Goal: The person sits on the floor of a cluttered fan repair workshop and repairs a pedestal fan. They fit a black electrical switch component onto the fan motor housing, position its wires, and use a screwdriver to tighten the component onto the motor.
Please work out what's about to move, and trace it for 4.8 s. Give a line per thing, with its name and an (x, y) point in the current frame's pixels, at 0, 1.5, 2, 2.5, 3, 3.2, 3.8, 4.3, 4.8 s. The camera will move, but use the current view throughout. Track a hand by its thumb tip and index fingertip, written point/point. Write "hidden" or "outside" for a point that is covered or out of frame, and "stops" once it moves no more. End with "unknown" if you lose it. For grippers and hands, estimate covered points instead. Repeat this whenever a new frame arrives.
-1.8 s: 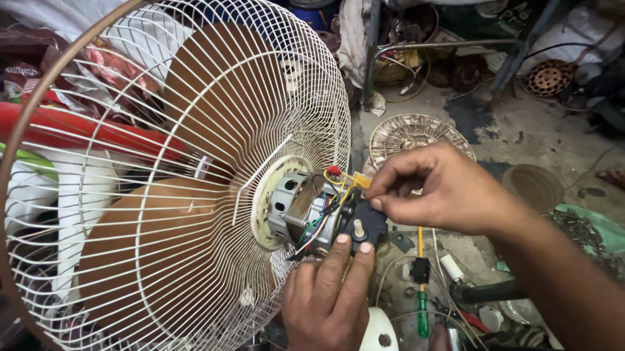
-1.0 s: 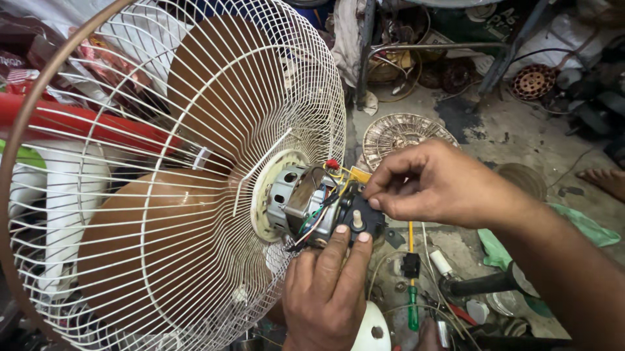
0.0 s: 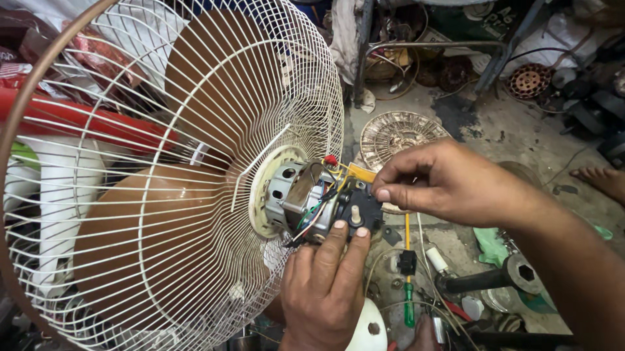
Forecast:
left hand: (358, 251)/(361, 230) (361, 248)/(361, 232) (360, 251)/(361, 230) (359, 253)/(360, 228) (377, 253)/(365, 226) (364, 263)/(370, 239) (360, 258)/(361, 240) stops
right hand: (381, 203)/(370, 192) (391, 224)/(386, 216) (386, 199)/(385, 185) (379, 204)/(372, 191) (404, 220)/(413, 200) (386, 255)/(396, 246) (378, 240)/(373, 234) (415, 195)/(410, 194) (440, 181)/(439, 180)

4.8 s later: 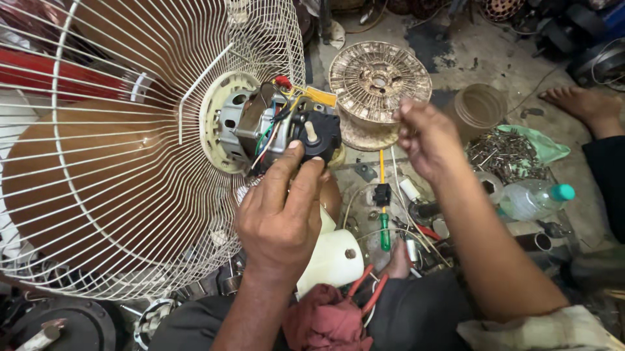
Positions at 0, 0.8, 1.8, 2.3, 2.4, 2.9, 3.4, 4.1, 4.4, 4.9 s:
left hand: (319, 173)/(314, 158) (325, 172)/(314, 160) (320, 179)/(313, 162) (323, 172)/(315, 160) (323, 172)/(314, 161) (316, 170)/(306, 161) (314, 236)/(323, 234) (323, 172)/(322, 137) (316, 176)/(323, 140) (318, 175)/(325, 144)
right hand: (405, 104)/(405, 103) (356, 171)/(363, 154) (357, 160)/(353, 158) (356, 155)/(350, 149) (353, 158)/(347, 151) (351, 149)/(351, 150) (350, 262)/(346, 250) (336, 117)/(330, 103) (345, 123)/(333, 112) (343, 118)/(338, 113)

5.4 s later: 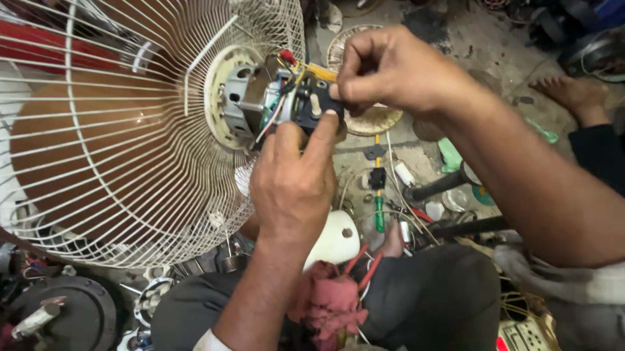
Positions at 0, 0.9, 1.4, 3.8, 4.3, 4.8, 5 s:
black switch component: (318, 105) (322, 108) (322, 108) (316, 133) (312, 135) (307, 138) (305, 133)
yellow-handled screwdriver: hidden hidden hidden hidden (346, 327) (344, 317) (340, 312)
left hand: (322, 144)/(331, 113) (302, 197)/(331, 165) (314, 204)/(320, 183) (345, 334)/(332, 330) (350, 335)/(332, 319) (330, 339)/(320, 326) (326, 335)/(315, 314)
right hand: (336, 93)/(348, 88) (332, 221)/(331, 204) (336, 225)/(335, 210) (295, 123)/(300, 106) unknown

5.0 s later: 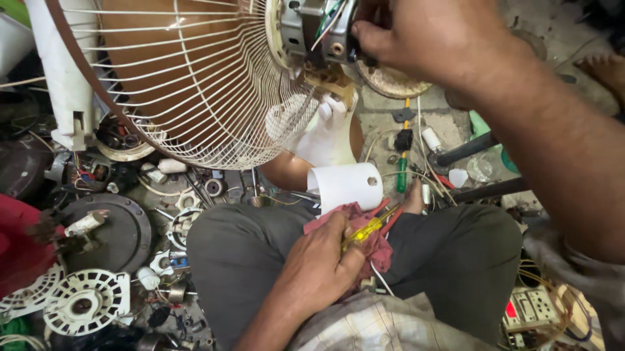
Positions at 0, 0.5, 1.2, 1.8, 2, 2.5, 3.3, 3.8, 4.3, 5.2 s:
black switch component: (359, 45) (364, 38) (379, 13) (379, 14) (378, 11) (377, 14) (373, 12) (371, 13) stops
yellow-handled screwdriver: (369, 229) (358, 207) (478, 2) outside outside outside outside outside outside outside
left hand: (355, 246)/(344, 230) (344, 223)/(333, 208) (387, 66)/(358, 42) (358, 35)/(348, 24) (357, 33)/(349, 23) (356, 34)/(349, 25) (352, 36)/(346, 30) (349, 32)/(340, 26) (356, 59)/(362, 25) (367, 86)/(372, 20)
right hand: (359, 34)/(367, 19) (370, 31)/(362, 8) (459, 41)/outside outside outside outside outside outside outside outside

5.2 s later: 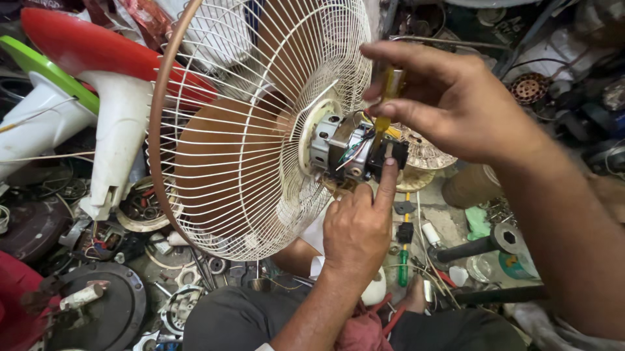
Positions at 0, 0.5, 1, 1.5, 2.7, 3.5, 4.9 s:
yellow-handled screwdriver: (387, 102) (385, 100) (392, 100) (392, 101) (447, 85) (423, 86) (421, 90)
right hand: (381, 114)/(368, 54) (376, 109)/(367, 56) (368, 108)/(383, 56) (376, 113)/(388, 69) (431, 87)/(446, 29) (413, 91)/(404, 39) (407, 94)/(406, 41)

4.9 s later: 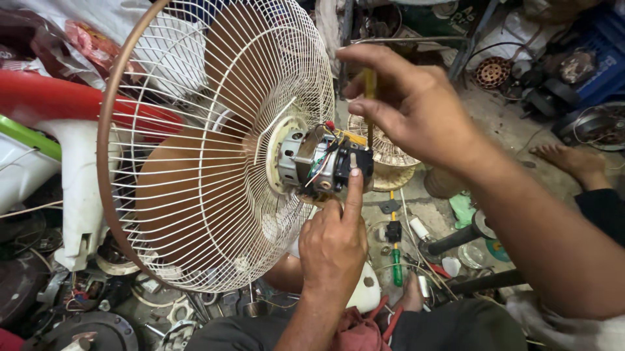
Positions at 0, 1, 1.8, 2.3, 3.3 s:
yellow-handled screwdriver: (370, 100) (375, 97) (381, 97) (377, 99) (382, 128)
left hand: (353, 217)/(353, 170) (352, 216)/(351, 170) (352, 216)/(353, 171) (352, 215)/(352, 171) (342, 266)/(333, 248)
right hand: (357, 107)/(347, 56) (363, 109)/(349, 59) (366, 104)/(356, 56) (361, 109)/(363, 73) (366, 131)/(363, 126)

